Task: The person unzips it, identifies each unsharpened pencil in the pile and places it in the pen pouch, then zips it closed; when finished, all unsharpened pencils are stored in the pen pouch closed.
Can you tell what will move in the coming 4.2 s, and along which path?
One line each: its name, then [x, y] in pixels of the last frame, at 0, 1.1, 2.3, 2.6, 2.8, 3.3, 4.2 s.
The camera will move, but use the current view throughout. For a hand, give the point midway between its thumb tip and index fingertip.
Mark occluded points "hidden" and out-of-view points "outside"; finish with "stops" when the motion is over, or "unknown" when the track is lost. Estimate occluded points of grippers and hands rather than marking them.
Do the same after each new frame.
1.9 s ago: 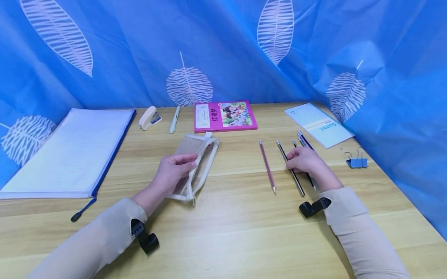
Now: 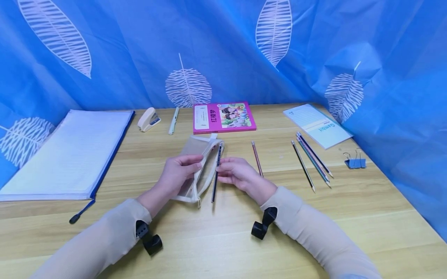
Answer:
translucent mesh pen pouch: [198, 169] [204, 169] [199, 171] [199, 171] [203, 166] [206, 157] [207, 155]
left hand: [201, 161] [209, 162] [205, 197] [207, 196] [205, 195] [198, 174] [204, 173]
right hand: [216, 167] [210, 165] [211, 165] [212, 164] [213, 164] [216, 165] [204, 170]

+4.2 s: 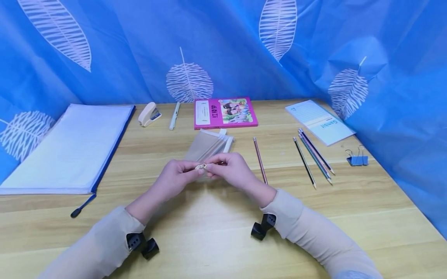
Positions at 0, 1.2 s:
left hand: [205, 170] [180, 170]
right hand: [205, 167] [243, 150]

